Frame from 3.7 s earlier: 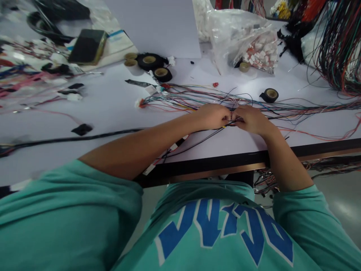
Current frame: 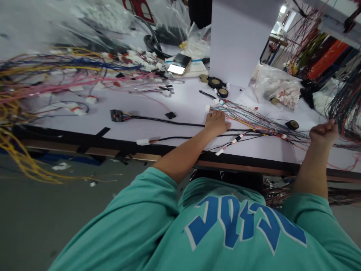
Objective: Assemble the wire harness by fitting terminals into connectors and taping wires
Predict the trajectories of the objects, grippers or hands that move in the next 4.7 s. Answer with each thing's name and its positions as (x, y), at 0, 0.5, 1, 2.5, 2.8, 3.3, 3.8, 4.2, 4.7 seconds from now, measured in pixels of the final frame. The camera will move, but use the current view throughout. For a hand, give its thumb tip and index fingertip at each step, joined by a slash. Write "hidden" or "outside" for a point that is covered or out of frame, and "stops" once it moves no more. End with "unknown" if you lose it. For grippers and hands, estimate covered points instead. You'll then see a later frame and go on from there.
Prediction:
right hand: (335, 111)/(330, 121) (208, 114)/(206, 117) (224, 110)/(224, 112) (226, 113)/(226, 118) (224, 112)/(223, 118) (221, 114)/(221, 119) (222, 115)/(224, 120) (223, 117)/(225, 122) (219, 115)/(221, 119)

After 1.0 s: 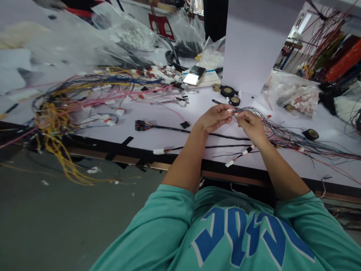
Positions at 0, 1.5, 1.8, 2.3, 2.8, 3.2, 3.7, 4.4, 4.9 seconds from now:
left hand: (233, 113)/(232, 109) (237, 123)/(235, 112) (235, 123)/(234, 112) (235, 123)/(233, 112) (237, 126)/(234, 115) (236, 126)/(234, 116) (235, 127)/(233, 116) (228, 107)/(224, 103) (223, 111)/(221, 106)
right hand: (236, 120)/(237, 122) (238, 123)/(239, 128) (237, 122)/(236, 128) (233, 124)/(234, 129) (234, 125)/(236, 130) (235, 126)/(237, 132) (232, 125)/(233, 129) (236, 122)/(236, 109) (252, 125)/(255, 129)

